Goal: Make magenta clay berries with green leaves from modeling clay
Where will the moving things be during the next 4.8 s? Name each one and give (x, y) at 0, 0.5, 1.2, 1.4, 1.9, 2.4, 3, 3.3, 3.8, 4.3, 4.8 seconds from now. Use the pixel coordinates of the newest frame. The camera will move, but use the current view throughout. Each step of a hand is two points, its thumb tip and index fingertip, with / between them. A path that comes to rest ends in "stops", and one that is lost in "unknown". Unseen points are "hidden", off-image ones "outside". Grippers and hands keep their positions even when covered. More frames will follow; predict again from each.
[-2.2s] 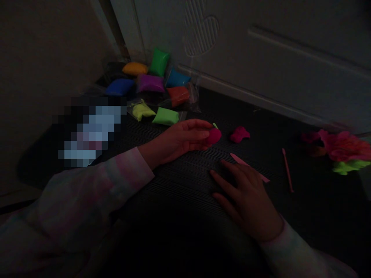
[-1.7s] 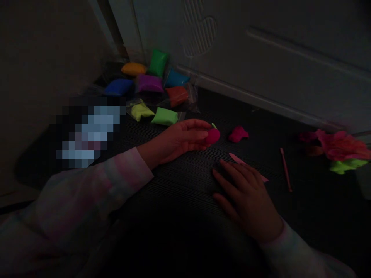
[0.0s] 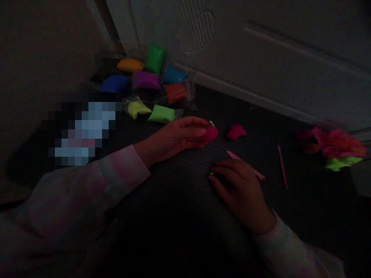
right hand: (212, 179)/(211, 171) (210, 179)/(213, 172) (214, 195)/(208, 174) (216, 192)/(212, 173) (213, 196)/(208, 175) (213, 198)/(206, 179) (215, 195)/(213, 170) (215, 197)/(209, 177) (215, 193)/(211, 174) (217, 194)/(214, 171) (215, 193)/(210, 174)

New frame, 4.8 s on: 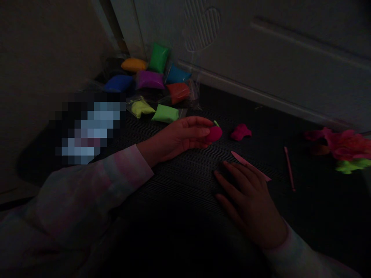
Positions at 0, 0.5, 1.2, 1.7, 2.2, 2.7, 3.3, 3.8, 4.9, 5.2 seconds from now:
magenta clay berry: (215, 134) (215, 134) (215, 134) (215, 134) (215, 133) (215, 133) (215, 134) (215, 133) (215, 135) (218, 143)
small green clay leaf piece: hidden hidden (220, 177) (221, 177) (221, 177) (222, 177) (222, 179) (222, 179) (224, 180) (235, 163)
left hand: (209, 133)/(213, 125) (210, 133)/(213, 125) (209, 132)/(212, 125) (208, 133)/(212, 126) (209, 132)/(212, 125) (208, 133)/(212, 125) (208, 132)/(212, 125) (209, 132)/(213, 125) (209, 134)/(212, 125) (216, 149)/(216, 133)
right hand: (218, 194)/(213, 175) (217, 194)/(214, 176) (227, 186)/(221, 178) (232, 192)/(224, 179) (227, 195)/(220, 180) (227, 198)/(220, 180) (227, 199)/(221, 181) (228, 199)/(220, 182) (228, 180)/(222, 178) (235, 164)/(232, 162)

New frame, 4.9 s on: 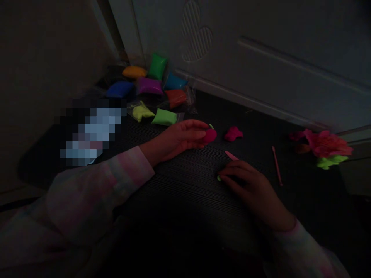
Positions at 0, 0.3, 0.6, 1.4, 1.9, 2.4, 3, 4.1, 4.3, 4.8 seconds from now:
magenta clay berry: (210, 136) (213, 143) (218, 148) (219, 149) (214, 149) (211, 149) hidden hidden hidden hidden
small green clay leaf piece: (219, 178) (229, 162) (234, 146) (234, 144) (237, 145) (237, 146) (221, 151) stops
left hand: (205, 135)/(208, 128) (212, 148)/(211, 135) (216, 158)/(215, 143) (217, 159)/(215, 144) (214, 157)/(213, 144) (210, 156)/(213, 146) (213, 156)/(218, 152) (212, 156)/(219, 149) (213, 156)/(218, 150) (214, 155)/(215, 152)
right hand: (223, 178)/(218, 176) (229, 162)/(226, 161) (236, 145)/(235, 146) (234, 147)/(238, 137) (236, 148)/(236, 142) (237, 147)/(238, 144) (222, 151)/(223, 150) (221, 151)/(221, 152) unknown

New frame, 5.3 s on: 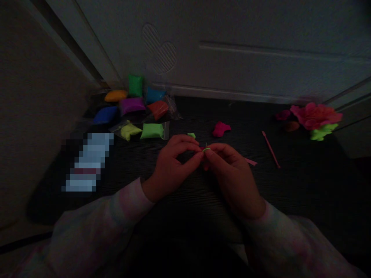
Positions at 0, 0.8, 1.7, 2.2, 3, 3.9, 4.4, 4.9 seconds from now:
small green clay leaf piece: (206, 151) (205, 151) (219, 145) (213, 147) (214, 146) (210, 139) (212, 147) (213, 151)
left hand: (201, 154)/(203, 153) (201, 154)/(203, 153) (208, 157)/(204, 144) (208, 159)/(206, 147) (209, 158)/(205, 147) (202, 148)/(206, 146) (205, 158)/(207, 146) (206, 161)/(208, 148)
right hand: (206, 153)/(206, 150) (205, 156)/(206, 151) (221, 143)/(220, 145) (214, 147)/(214, 149) (217, 146)/(216, 144) (213, 150)/(208, 144) (215, 147)/(211, 144) (211, 153)/(213, 150)

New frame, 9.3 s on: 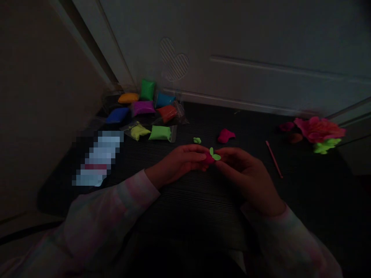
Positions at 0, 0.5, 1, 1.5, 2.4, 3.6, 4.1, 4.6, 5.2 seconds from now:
magenta clay berry: (210, 158) (210, 157) (210, 157) (210, 156) (210, 157) (204, 151) (202, 148) hidden hidden
small green clay leaf piece: (217, 158) (217, 157) (216, 156) (218, 157) (217, 157) (210, 145) (208, 140) hidden hidden
thin pink sculpting stick: (274, 159) (274, 159) (274, 159) (274, 159) (274, 159) (274, 159) (272, 150) hidden hidden
left hand: (207, 158)/(210, 152) (208, 159)/(211, 152) (208, 157)/(210, 153) (209, 161)/(213, 152) (209, 162)/(213, 152) (203, 153)/(202, 143) (201, 150)/(201, 142) unknown
right hand: (215, 164)/(214, 154) (215, 163)/(215, 155) (216, 162)/(216, 155) (218, 159)/(218, 153) (219, 158)/(219, 158) (278, 142)/(278, 140) (263, 149)/(267, 145) outside unknown

